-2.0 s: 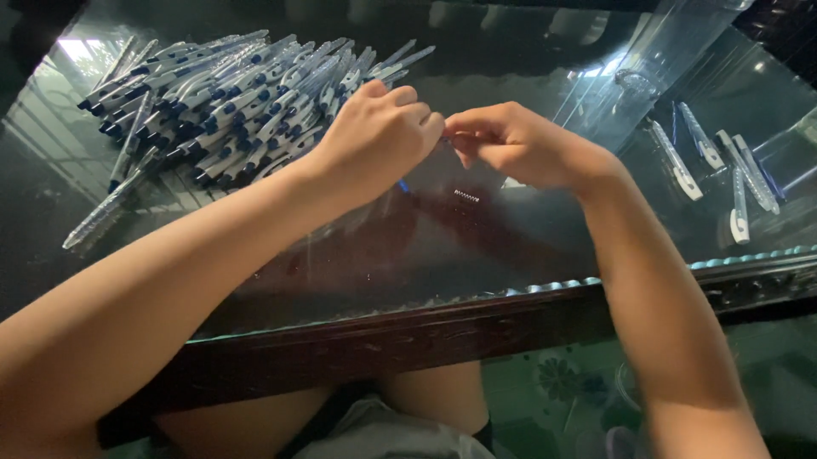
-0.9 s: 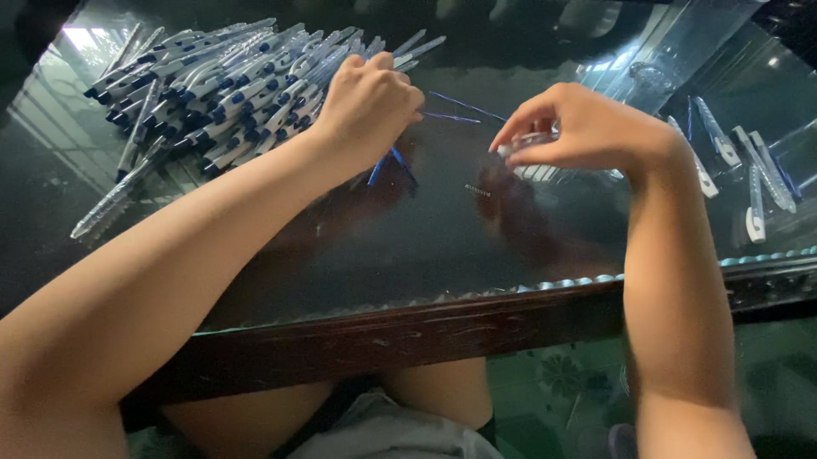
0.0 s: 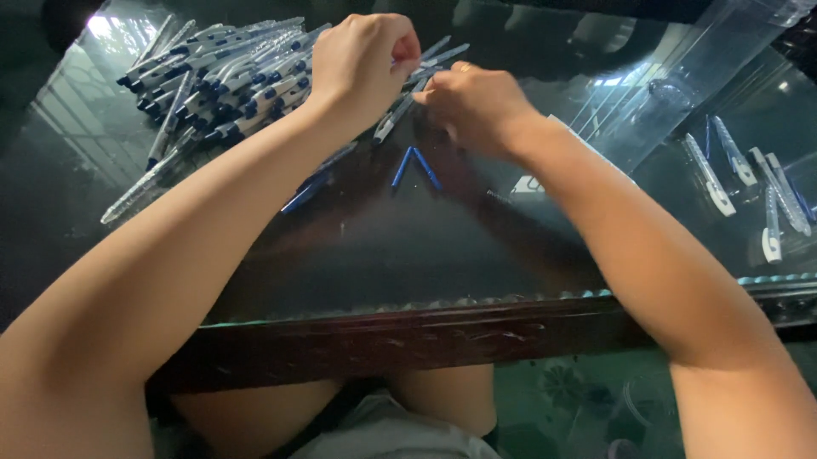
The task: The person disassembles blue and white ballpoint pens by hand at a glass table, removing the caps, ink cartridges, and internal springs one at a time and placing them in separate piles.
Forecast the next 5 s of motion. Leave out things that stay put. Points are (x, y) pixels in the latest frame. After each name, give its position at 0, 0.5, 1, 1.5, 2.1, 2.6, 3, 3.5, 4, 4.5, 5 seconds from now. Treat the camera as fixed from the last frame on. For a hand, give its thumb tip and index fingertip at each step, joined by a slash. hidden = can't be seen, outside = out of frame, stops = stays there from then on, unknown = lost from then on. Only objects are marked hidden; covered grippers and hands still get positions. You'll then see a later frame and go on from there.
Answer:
clear and white pen barrel: hidden hidden hidden hidden (395, 102) (469, 67) (474, 82) (515, 62) (546, 63) (524, 107) (552, 140)
blue pen plunger tube: hidden hidden hidden hidden hidden hidden hidden (430, 66) (365, 137) (390, 168) (390, 168)
thin blue ink refill: hidden hidden hidden hidden hidden hidden hidden hidden (462, 58) (457, 115) (473, 112)
small metal spring: hidden hidden (485, 168) (491, 191) stops
left hand: (406, 56)/(412, 58) (408, 56)/(410, 67) (433, 86)/(444, 92) (447, 120)/(440, 95) (351, 151)/(364, 104) (418, 54)/(414, 73) (436, 85)/(411, 80) (403, 55)/(379, 99) (352, 139)/(307, 145) (420, 106)/(421, 118) (458, 103)/(444, 94)
right hand: (441, 114)/(424, 99) (442, 125)/(437, 125) (485, 164)/(496, 171) (524, 145)/(538, 138) (506, 85)/(514, 74) (465, 62)/(446, 77) (454, 87)/(445, 101) (477, 78)/(464, 60) (518, 75)/(494, 72) (509, 121)/(469, 121) (541, 161)/(521, 155)

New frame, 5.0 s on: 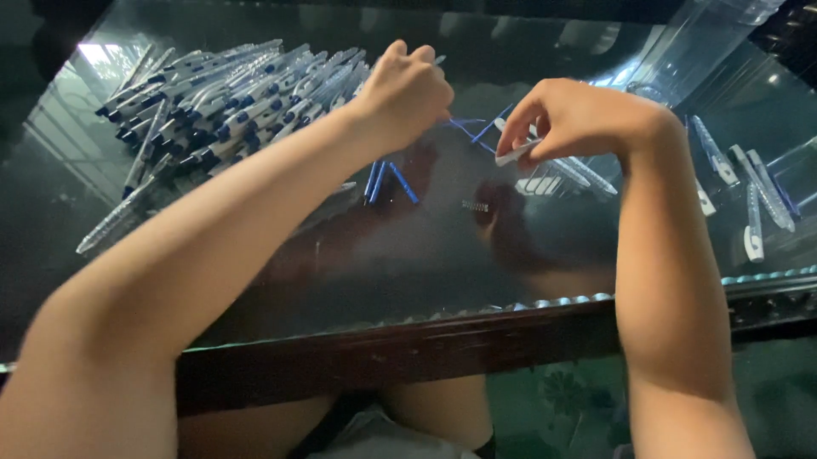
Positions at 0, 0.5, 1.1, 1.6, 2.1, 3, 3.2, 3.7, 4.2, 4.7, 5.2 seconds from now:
clear and white pen barrel: (530, 147) (556, 107) (546, 136) (546, 136) (546, 136) (546, 136) (546, 136) (546, 136) hidden hidden hidden
clear and white pen barrel: hidden hidden hidden (343, 142) (478, 39) (421, 125) (412, 132) (416, 121) (443, 126) (465, 100) (464, 103)
thin blue ink refill: (457, 121) (435, 120) stops
small metal spring: hidden (420, 189) (420, 189) (420, 189) (420, 189) (420, 189) (420, 189) (421, 189) (464, 190) stops
left hand: (443, 112)/(428, 105) (306, 206)/(282, 188) (230, 176)/(260, 177) (316, 142)/(288, 148) (354, 167)/(327, 172) (391, 123)/(359, 128) (382, 134)/(351, 139) (386, 150)/(387, 143) (383, 148)/(367, 163) (394, 86)/(379, 90) (414, 97)/(384, 129)
right hand: (524, 166)/(505, 161) (537, 108)/(532, 96) (405, 118)/(392, 90) (362, 144)/(348, 133) (490, 32)/(489, 52) (409, 141)/(427, 152) (406, 150)/(414, 161) (414, 190)/(432, 150) (461, 186)/(482, 146) (472, 115)/(454, 127) (439, 110)/(418, 107)

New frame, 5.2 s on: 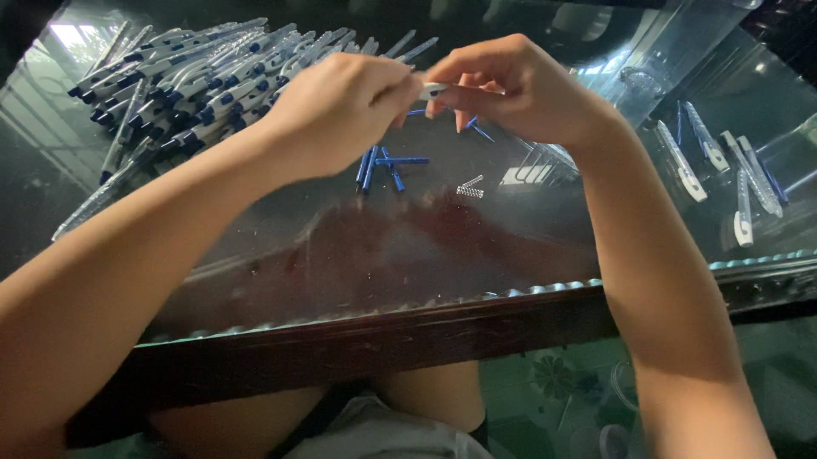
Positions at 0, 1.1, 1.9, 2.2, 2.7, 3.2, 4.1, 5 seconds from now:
clear and white pen barrel: (466, 92) (501, 111) (497, 78) (516, 99) (528, 143) (548, 92) (558, 116) hidden
blue pen plunger tube: hidden (406, 166) (389, 163) (382, 162) stops
thin blue ink refill: hidden (428, 109) (427, 111) (427, 111) (445, 91) (430, 82) stops
left hand: (413, 85)/(383, 119) (414, 158)/(372, 137) (438, 138)/(404, 132) (388, 113)/(379, 110) (402, 84)/(390, 86) (337, 140)/(325, 111) (349, 106)/(364, 134) (376, 75)/(357, 99)
right hand: (440, 99)/(418, 96) (505, 121)/(454, 134) (437, 128)/(429, 123) (504, 118)/(464, 119) (517, 160)/(510, 153) (531, 96)/(526, 76) (371, 110)/(351, 37) (415, 82)/(403, 89)

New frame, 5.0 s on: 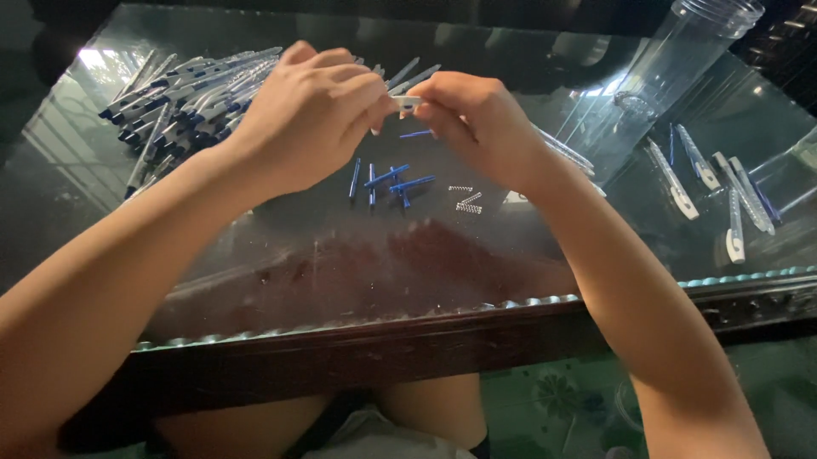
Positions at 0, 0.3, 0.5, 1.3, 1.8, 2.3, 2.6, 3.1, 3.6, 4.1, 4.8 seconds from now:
clear and white pen barrel: (428, 103) (450, 95) (494, 80) (463, 149) (514, 158) (513, 165) (539, 116) (545, 123) (553, 132) hidden hidden
clear and white pen barrel: hidden hidden hidden hidden hidden hidden hidden hidden hidden (410, 95) (443, 120)
blue pen plunger tube: hidden (388, 86) (357, 70) (347, 145) (340, 196) stops
thin blue ink refill: hidden hidden hidden hidden (417, 156) (435, 115) (437, 125) (437, 125) hidden hidden hidden
small metal spring: (460, 189) (460, 189) (460, 189) (460, 189) (460, 189) (460, 189) (460, 189) (460, 189) (458, 192) (471, 200) (471, 200)
small metal spring: hidden hidden hidden hidden hidden (431, 189) (431, 189) (431, 189) (434, 186) (472, 196) (472, 196)
left hand: (384, 97)/(366, 119) (365, 65)/(355, 119) (321, 64)/(319, 107) (432, 171)/(412, 200) (365, 154)/(354, 171) (404, 118)/(387, 112) (388, 114)/(360, 96) (302, 167)/(311, 140) (287, 153)/(304, 108) (323, 115)/(352, 106) (360, 115)/(369, 126)
right hand: (420, 104)/(409, 111) (457, 107)/(408, 86) (485, 90)/(453, 89) (439, 171)/(428, 168) (497, 175)/(468, 177) (496, 184)/(484, 180) (528, 114)/(508, 106) (489, 117)/(486, 99) (420, 180)/(427, 179) (447, 161)/(447, 148) (439, 126)/(434, 145)

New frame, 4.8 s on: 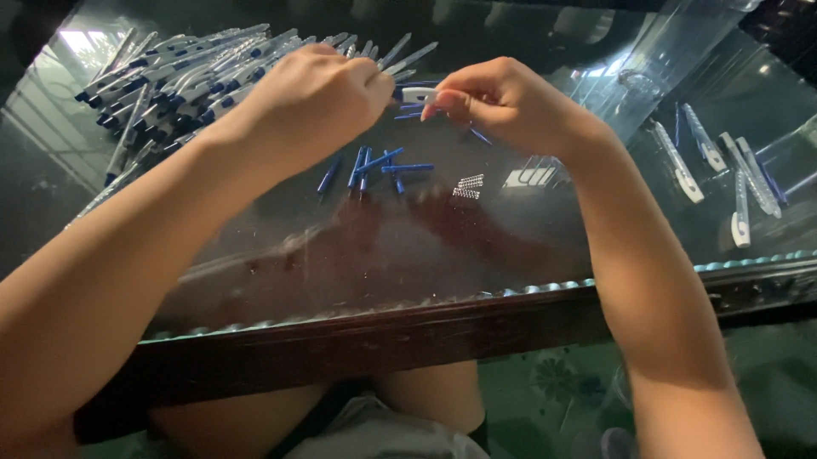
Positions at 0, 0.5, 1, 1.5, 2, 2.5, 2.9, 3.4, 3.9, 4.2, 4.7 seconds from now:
clear and white pen barrel: (440, 96) (442, 101) (457, 87) (470, 94) (514, 72) (504, 109) (528, 148) (553, 98) hidden hidden hidden
clear and white pen barrel: hidden hidden hidden hidden hidden hidden hidden hidden (393, 37) (458, 69) (456, 106)
blue pen plunger tube: hidden hidden (413, 84) (415, 90) (348, 140) (351, 164) (353, 182) stops
thin blue ink refill: hidden hidden hidden hidden (440, 68) (444, 108) (453, 104) (441, 92) (441, 92) hidden hidden
left hand: (353, 92)/(363, 103) (399, 105)/(364, 112) (410, 71)/(389, 128) (395, 88)/(371, 92) (326, 132)/(292, 155) (384, 99)/(389, 121) (411, 88)/(404, 86) (355, 102)/(350, 79) (361, 53)/(369, 52) (389, 26)/(381, 70) (389, 93)/(358, 137)
right hand: (437, 103)/(432, 124) (421, 110)/(402, 104) (451, 101)/(422, 84) (464, 96)/(426, 97) (502, 78)/(468, 81) (508, 123)/(458, 126) (516, 161)/(510, 164) (533, 100)/(534, 83) (503, 69)/(517, 20) (458, 68)/(434, 49) (465, 109)/(412, 97)

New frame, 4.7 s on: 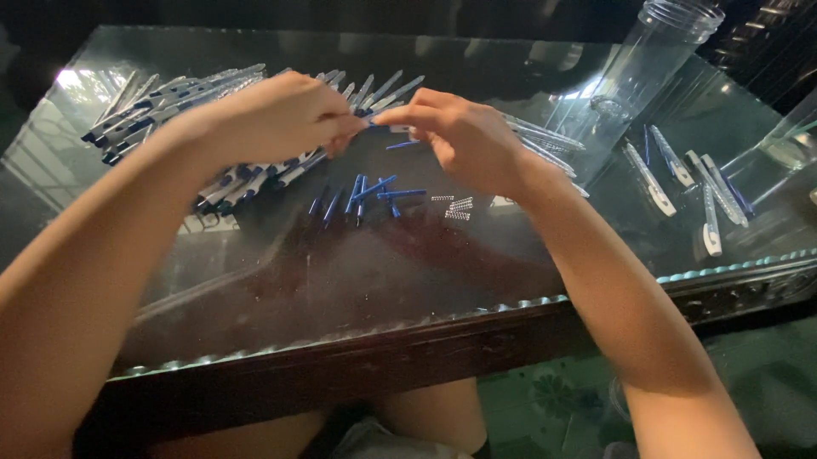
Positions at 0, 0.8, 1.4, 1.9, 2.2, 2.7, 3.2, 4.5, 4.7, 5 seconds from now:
clear and white pen barrel: (421, 129) (448, 133) (500, 143) (511, 129) hidden hidden hidden hidden hidden hidden
clear and white pen barrel: hidden hidden hidden hidden (321, 111) (399, 111) (424, 111) (490, 102) (473, 125) (452, 137)
blue pen plunger tube: (366, 121) (343, 167) (328, 197) (328, 197) (328, 197) (328, 197) (328, 197) (328, 197) (328, 197) hidden
thin blue ink refill: hidden (414, 133) (413, 109) (413, 109) (413, 109) hidden hidden hidden hidden hidden
left hand: (360, 119)/(333, 159) (377, 116)/(374, 147) (357, 116)/(342, 102) (304, 155)/(303, 148) (311, 136)/(281, 137) (370, 98)/(375, 118) (381, 105)/(369, 109) (335, 154)/(311, 177) (358, 183)/(316, 180) (420, 162)/(404, 183)
right hand: (431, 132)/(381, 122) (441, 145)/(414, 149) (490, 157)/(486, 154) (486, 126)/(490, 111) (472, 95)/(472, 74) (390, 130)/(380, 53) (411, 119)/(396, 107) (496, 113)/(447, 111) (446, 134)/(440, 116) (436, 158)/(423, 148)

